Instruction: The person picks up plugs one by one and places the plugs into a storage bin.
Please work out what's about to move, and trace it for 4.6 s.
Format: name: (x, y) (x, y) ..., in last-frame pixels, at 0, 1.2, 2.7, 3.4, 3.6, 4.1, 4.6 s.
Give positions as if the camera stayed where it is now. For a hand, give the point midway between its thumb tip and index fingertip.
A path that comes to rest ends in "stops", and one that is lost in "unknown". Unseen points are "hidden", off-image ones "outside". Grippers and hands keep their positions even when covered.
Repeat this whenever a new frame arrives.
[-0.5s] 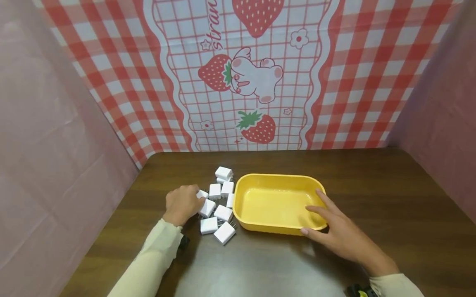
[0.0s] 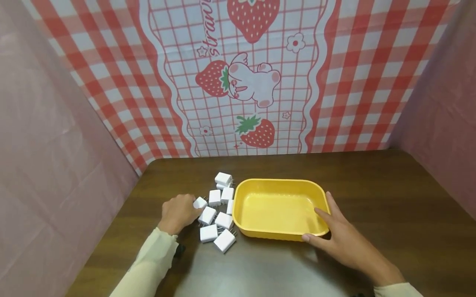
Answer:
white plug adapter: (199, 203) (198, 199) (257, 202) (262, 214) stops
left hand: (204, 208) (203, 202) (260, 202) (263, 217) (264, 216) (259, 200) (248, 190)

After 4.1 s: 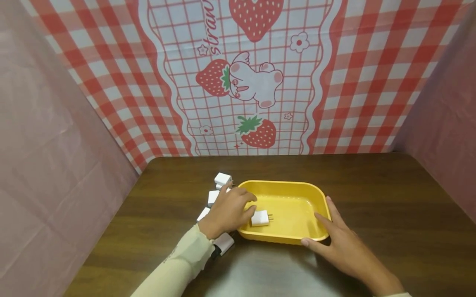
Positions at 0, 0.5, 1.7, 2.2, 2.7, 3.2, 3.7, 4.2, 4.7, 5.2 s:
white plug adapter: (223, 178) (223, 178) (223, 178) (228, 183) (228, 184) (226, 184) (224, 185) (223, 185) (228, 183) (241, 181)
left hand: (259, 203) (248, 193) (229, 182) (233, 182) (233, 182) (229, 184) (226, 185) (226, 183) (235, 179) (247, 179)

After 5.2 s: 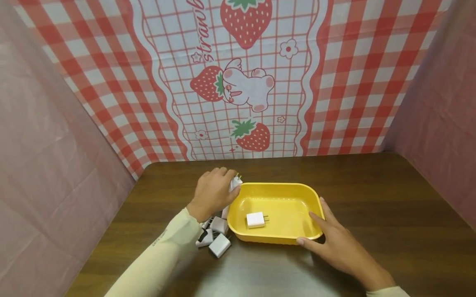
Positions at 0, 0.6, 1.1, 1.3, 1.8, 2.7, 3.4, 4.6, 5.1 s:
white plug adapter: (235, 183) (248, 193) (253, 199) (254, 201) stops
left hand: (242, 181) (255, 192) (256, 199) (257, 197) (257, 200) (241, 197) (217, 212) (208, 216) (211, 212)

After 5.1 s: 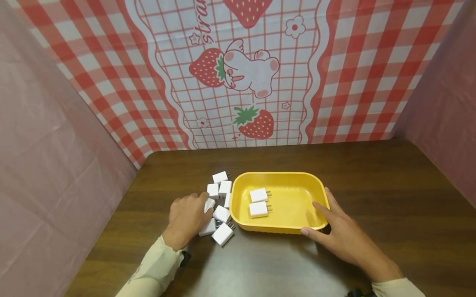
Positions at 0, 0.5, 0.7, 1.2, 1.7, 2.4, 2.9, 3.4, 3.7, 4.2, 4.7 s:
white plug adapter: (209, 205) (215, 200) (216, 196) (233, 194) (253, 201) (264, 212) (269, 222) stops
left hand: (213, 203) (221, 197) (224, 193) (238, 191) (255, 199) (269, 208) (268, 209) (264, 199) (249, 194) (231, 198) (217, 196)

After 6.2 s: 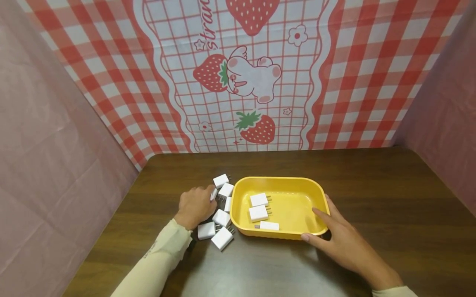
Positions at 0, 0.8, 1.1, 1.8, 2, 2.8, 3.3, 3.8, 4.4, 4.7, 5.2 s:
white plug adapter: (213, 195) (210, 196) (208, 195) (214, 187) (218, 184) (261, 195) (292, 223) stops
left hand: (219, 194) (215, 195) (213, 194) (218, 187) (222, 183) (266, 193) (276, 203) (277, 206) (277, 205) (271, 202) (253, 190)

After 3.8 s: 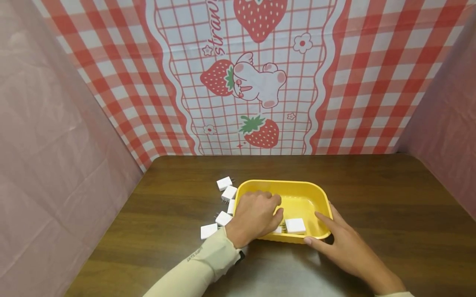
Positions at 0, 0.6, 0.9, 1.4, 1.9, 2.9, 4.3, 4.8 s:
left hand: (280, 208) (281, 207) (274, 204) (257, 193) (242, 187) (227, 183) (232, 183) (226, 182)

